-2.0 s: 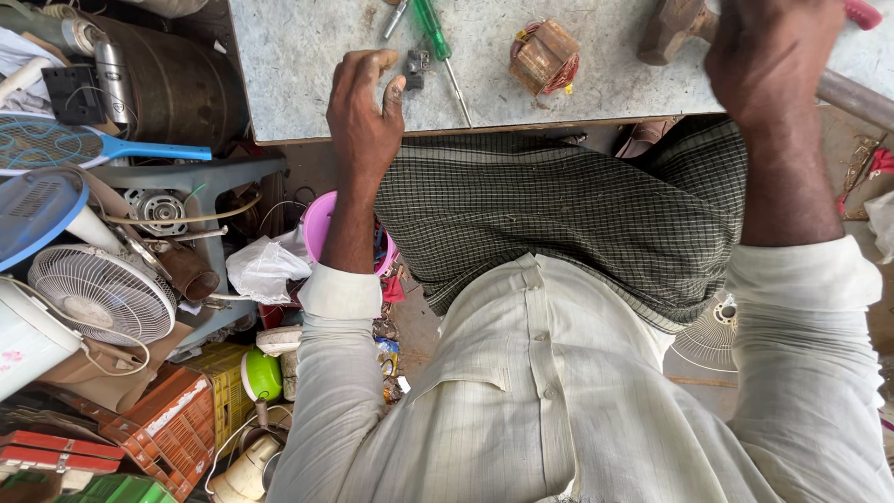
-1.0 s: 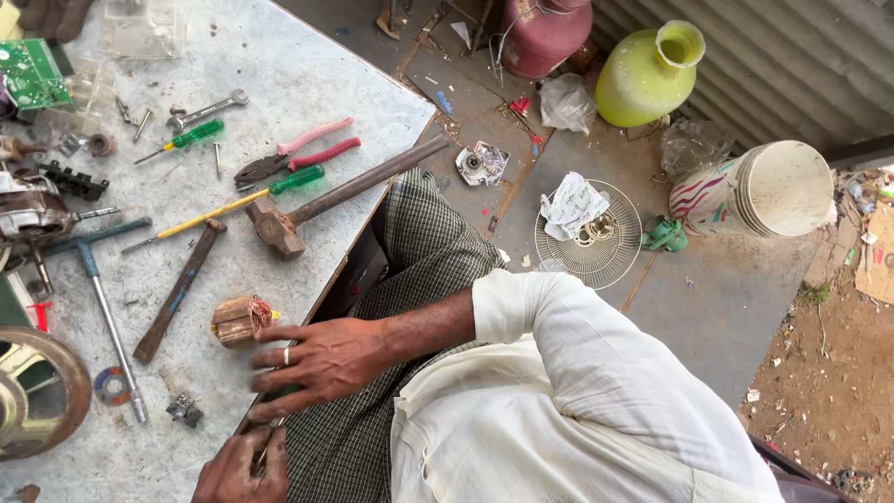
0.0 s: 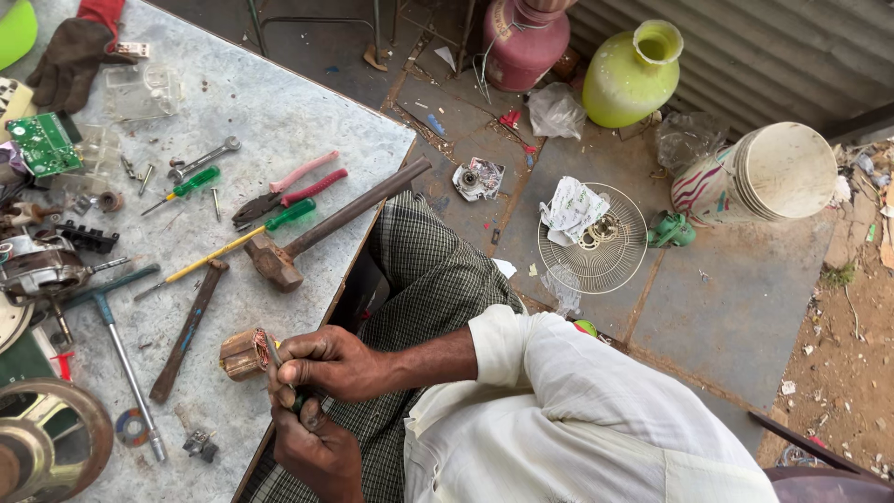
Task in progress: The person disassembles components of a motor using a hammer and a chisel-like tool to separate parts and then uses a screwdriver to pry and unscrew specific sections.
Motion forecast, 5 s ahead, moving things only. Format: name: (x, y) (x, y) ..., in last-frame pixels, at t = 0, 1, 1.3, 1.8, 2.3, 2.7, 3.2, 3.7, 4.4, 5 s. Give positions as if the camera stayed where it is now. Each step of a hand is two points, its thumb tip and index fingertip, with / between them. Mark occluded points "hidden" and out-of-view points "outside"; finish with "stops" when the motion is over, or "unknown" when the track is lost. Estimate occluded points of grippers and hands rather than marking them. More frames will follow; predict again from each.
short green-handled screwdriver: (284, 383) (310, 411) (314, 412) (336, 427) (245, 443) (199, 428) (206, 421) stops
long yellow screwdriver with green handle: (232, 247) (232, 247) (232, 247) (232, 247) (232, 247) (239, 276) (304, 239) (386, 348) (378, 359) (378, 361)
motor stator with copper windings: (246, 355) (246, 355) (246, 355) (246, 355) (246, 355) (246, 355) (275, 372) (278, 368) (282, 368) (285, 370)
left hand: (308, 399)/(275, 377) (317, 441)/(318, 418) (326, 438)/(324, 430) (351, 437)/(336, 435) (255, 457)/(249, 461) (219, 441)/(190, 448) (210, 417)/(198, 412) (218, 383)/(240, 375) (226, 389)/(236, 375) (232, 382)/(247, 378)
right hand: (285, 373)/(286, 393) (301, 398)/(310, 410) (294, 370)/(289, 392) (297, 387)/(305, 394) (263, 296)/(259, 298) (289, 262)/(276, 252) (350, 278)/(345, 266) (437, 351)/(409, 345) (427, 363)/(403, 353) (430, 367)/(406, 357)

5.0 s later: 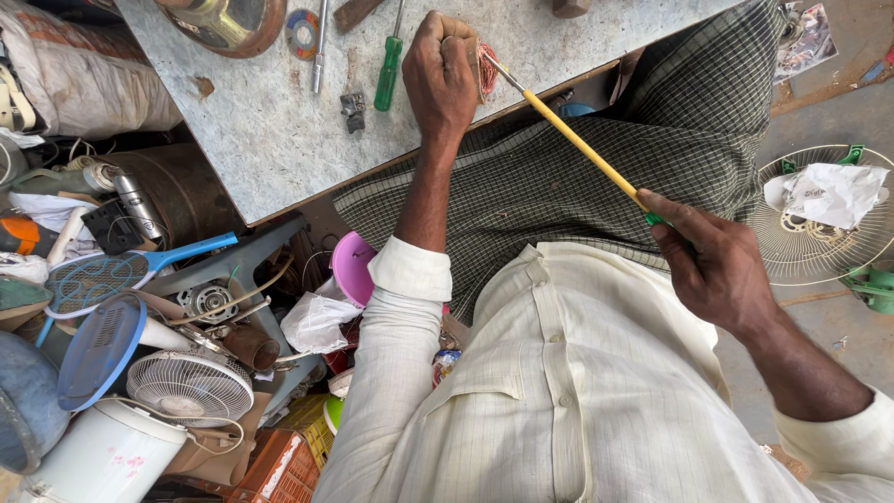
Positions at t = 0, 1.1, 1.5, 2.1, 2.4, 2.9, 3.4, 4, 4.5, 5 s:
long yellow screwdriver with green handle: (601, 163) (612, 81) (661, 87) (603, 164) (622, 142) (692, 72) (657, 134) (631, 171) (601, 193) (601, 191)
motor stator with copper windings: (474, 67) (497, 66) (498, 71) (484, 59) (488, 58) (509, 72) (501, 89) (470, 70) (461, 82) (461, 81)
left hand: (453, 35)/(465, 44) (464, 38)/(469, 48) (461, 44)/(468, 56) (450, 28)/(460, 44) (458, 34)/(463, 43) (464, 42)/(471, 52) (477, 43)/(492, 54) (448, 45)/(466, 38) (438, 68)/(447, 48) (431, 73)/(434, 43)
right hand: (657, 228)/(646, 194) (667, 110)/(623, 77) (676, 136)/(653, 86) (636, 246)/(625, 198) (667, 238)/(649, 179) (747, 82)/(706, 68) (717, 142)/(687, 123) (711, 218)/(694, 185) (678, 234)/(658, 201) (677, 237)/(657, 198)

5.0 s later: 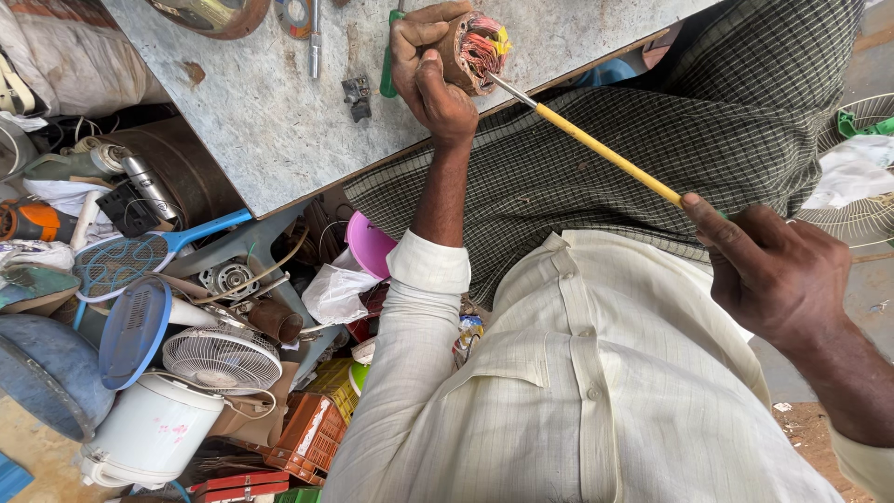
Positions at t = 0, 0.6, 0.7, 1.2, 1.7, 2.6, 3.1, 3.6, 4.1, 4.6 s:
long yellow screwdriver with green handle: (631, 169) (626, 173) (626, 175) (629, 146) (597, 143) (538, 156) (571, 156) (556, 160) (534, 161) (543, 151)
motor stator with copper windings: (474, 53) (476, 54) (476, 55) (486, 43) (489, 32) (476, 17) (484, 28) (467, 22) (470, 12) (467, 5)
left hand: (432, 60)/(433, 25) (434, 61)/(435, 25) (437, 63)/(444, 30) (448, 30)/(463, 31) outside/(453, 28) outside/(442, 14) outside outside/(438, 17) outside/(438, 2) outside/(435, 2)
right hand: (710, 241)/(687, 200) (711, 241)/(683, 204) (714, 244)/(682, 209) (707, 223)/(688, 166) (611, 162)/(576, 105) (548, 176)/(532, 122) (582, 179)/(557, 127) (572, 186)/(549, 136) (543, 187)/(532, 133) (553, 171)/(541, 122)

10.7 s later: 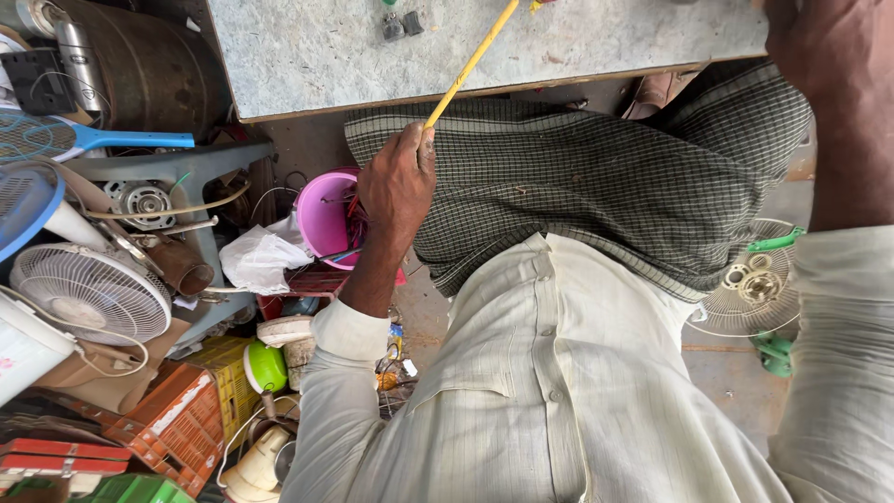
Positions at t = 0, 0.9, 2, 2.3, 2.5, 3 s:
long yellow screwdriver with green handle: (455, 87) (466, 95) (470, 87) (464, 72) (452, 46) (442, 52)
heavy hammer with metal handle: hidden (622, 22) outside outside (641, 26) outside
left hand: (430, 133)/(420, 124) (448, 140)/(435, 125) (450, 140)/(440, 133) (439, 120)/(429, 106) (420, 87)/(413, 68) (411, 98)/(405, 76)
right hand: (792, 3)/outside (611, 36)/(654, 39) outside outside (637, 35)/(675, 48) outside

